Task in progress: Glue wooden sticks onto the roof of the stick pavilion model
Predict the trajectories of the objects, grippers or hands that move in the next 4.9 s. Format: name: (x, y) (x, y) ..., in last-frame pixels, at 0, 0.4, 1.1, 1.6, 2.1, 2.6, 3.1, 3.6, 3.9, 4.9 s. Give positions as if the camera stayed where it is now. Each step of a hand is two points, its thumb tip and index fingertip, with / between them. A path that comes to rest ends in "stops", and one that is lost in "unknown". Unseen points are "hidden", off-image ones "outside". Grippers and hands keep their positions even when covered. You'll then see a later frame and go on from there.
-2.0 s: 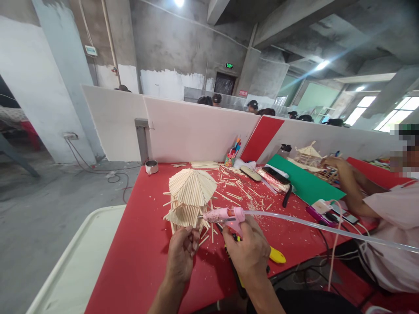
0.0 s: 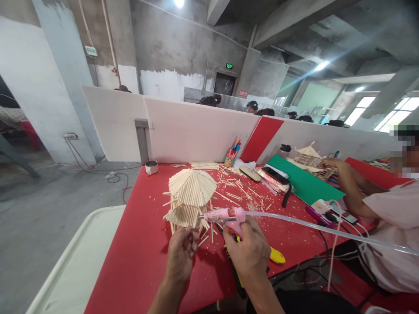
pink hot glue gun: (229, 216) (229, 216) (228, 216) (229, 216) (234, 216) (271, 213) (269, 219) stops
right hand: (231, 223)/(235, 218) (231, 222)/(235, 214) (231, 221)/(234, 215) (231, 222)/(235, 215) (231, 221)/(241, 217) (265, 222)/(272, 222) (273, 225)/(275, 221) (228, 215)/(230, 217) stops

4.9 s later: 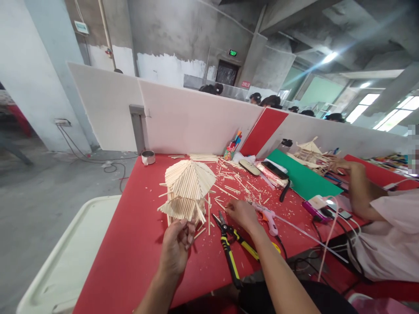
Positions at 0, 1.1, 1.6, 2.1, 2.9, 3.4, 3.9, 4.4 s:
thin wooden stick: hidden hidden (234, 205) (202, 219) (187, 223) (188, 224) stops
left hand: (186, 220)/(188, 226) (185, 220)/(188, 227) (186, 220)/(188, 227) (186, 220)/(188, 227) (186, 221)/(185, 236) (186, 222)/(186, 236) stops
right hand: (225, 210)/(229, 208) (231, 213)/(230, 204) (235, 196)/(235, 198) (214, 228)/(199, 226) (199, 231)/(189, 224) (200, 231)/(189, 223) (201, 228)/(192, 223) (201, 226)/(191, 224)

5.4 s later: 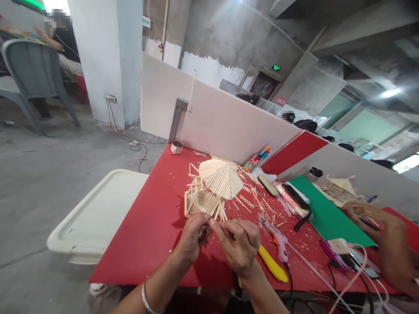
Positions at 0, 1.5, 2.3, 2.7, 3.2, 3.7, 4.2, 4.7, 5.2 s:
yellow and black cutting pliers: (237, 282) (272, 251) (243, 255) (238, 254) (243, 240) (237, 228) stops
thin wooden stick: (212, 216) (249, 226) (266, 237) (264, 240) (248, 228) (238, 228) (226, 223) (222, 215) (221, 213)
left hand: (208, 214)/(207, 229) (257, 231)/(248, 233) (272, 243)/(270, 253) (268, 244)/(269, 251) (259, 236)/(245, 235) (242, 234)/(230, 242) (230, 231)/(220, 242) (221, 221)/(216, 229) (219, 215)/(214, 222)
right hand: (219, 226)/(213, 222) (296, 266)/(260, 255) (247, 290)/(261, 249) (242, 287)/(248, 247) (246, 262)/(245, 235) (245, 236)/(235, 235) (228, 226)/(223, 236) (231, 223)/(224, 230) (233, 222)/(228, 215)

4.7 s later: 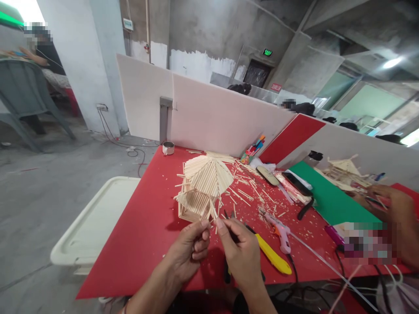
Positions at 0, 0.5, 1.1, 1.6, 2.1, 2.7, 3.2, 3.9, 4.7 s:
yellow and black cutting pliers: (233, 229) (233, 229) (233, 229) (233, 229) (233, 229) (259, 241) (247, 247) (241, 251) (237, 239)
thin wooden stick: (211, 215) (210, 213) (207, 210) (208, 210) (222, 240) (236, 225) (253, 223) (254, 231) (234, 223)
left hand: (209, 223)/(205, 231) (208, 216)/(203, 224) (204, 211)/(203, 220) (208, 214)/(205, 222) (224, 250)/(219, 258) (240, 234)/(234, 236) (255, 233)/(252, 241) (256, 239)/(253, 241) (241, 233)/(231, 233)
right hand: (219, 224)/(213, 231) (222, 223)/(216, 215) (214, 220)/(207, 205) (215, 220)/(208, 203) (265, 252)/(266, 235) (267, 259)/(252, 236) (247, 285)/(246, 238) (240, 284)/(244, 239) (238, 246)/(241, 226)

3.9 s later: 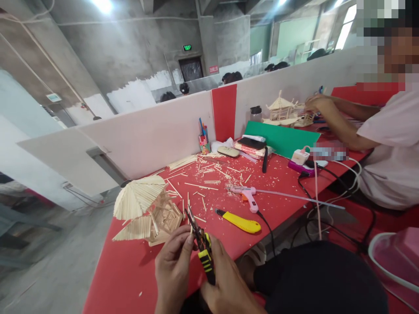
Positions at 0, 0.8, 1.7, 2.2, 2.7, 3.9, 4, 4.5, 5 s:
pink hot glue gun: (247, 194) (247, 194) (247, 194) (247, 194) (247, 194) (247, 194) (247, 194) (250, 195) (234, 194)
yellow and black cutting pliers: (204, 249) (201, 240) (210, 240) stops
thin wooden stick: (192, 229) (176, 233) (149, 238) (151, 234) (152, 234) (154, 235) (153, 235) (156, 235) (156, 238)
left hand: (193, 237)/(196, 239) (178, 240)/(181, 243) (150, 243)/(155, 251) (150, 240)/(155, 248) (152, 238)/(153, 246) (155, 236)/(155, 242) (156, 237)/(157, 242) (156, 236)/(154, 244) (154, 242)/(160, 246)
right hand: (209, 282)/(204, 236) (199, 247)/(201, 225) (153, 239)/(152, 233) (154, 241)/(151, 229) (156, 238)/(151, 229) (158, 237)/(153, 227) (157, 238)/(152, 228) (241, 205)/(245, 197) unknown

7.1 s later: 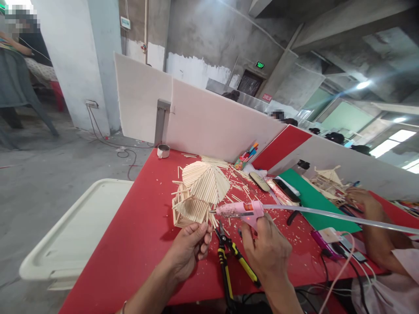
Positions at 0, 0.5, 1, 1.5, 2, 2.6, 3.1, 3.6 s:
right hand: (247, 220)/(251, 223) (248, 219)/(251, 221) (246, 218)/(248, 216) stops

